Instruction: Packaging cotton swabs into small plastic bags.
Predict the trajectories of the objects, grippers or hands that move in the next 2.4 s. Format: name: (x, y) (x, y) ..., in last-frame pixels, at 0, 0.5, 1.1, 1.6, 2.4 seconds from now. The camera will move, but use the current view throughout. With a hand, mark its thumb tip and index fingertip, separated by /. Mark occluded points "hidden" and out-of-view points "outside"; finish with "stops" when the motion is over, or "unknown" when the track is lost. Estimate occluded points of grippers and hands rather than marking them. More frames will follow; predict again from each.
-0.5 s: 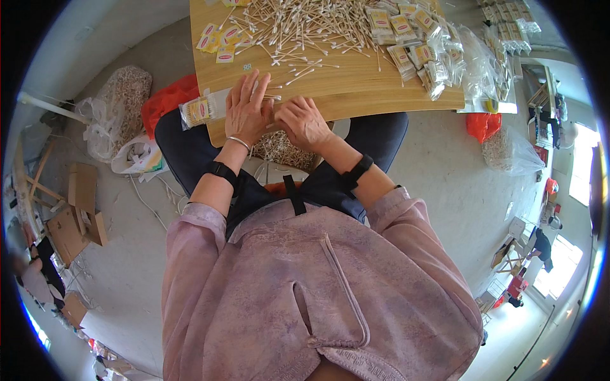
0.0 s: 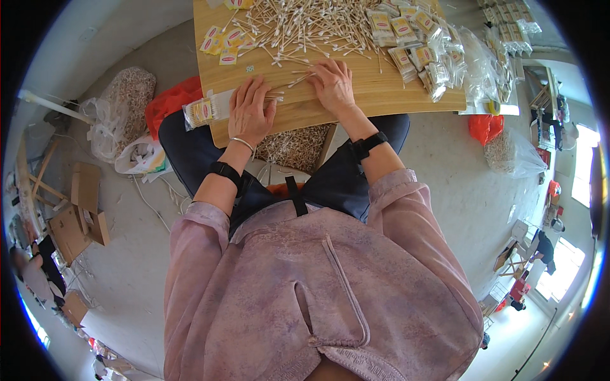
right hand: (311, 80)/(310, 70) (309, 72)/(310, 69) (301, 72)/(299, 63) (291, 84)/(285, 76) (285, 75)/(285, 73)

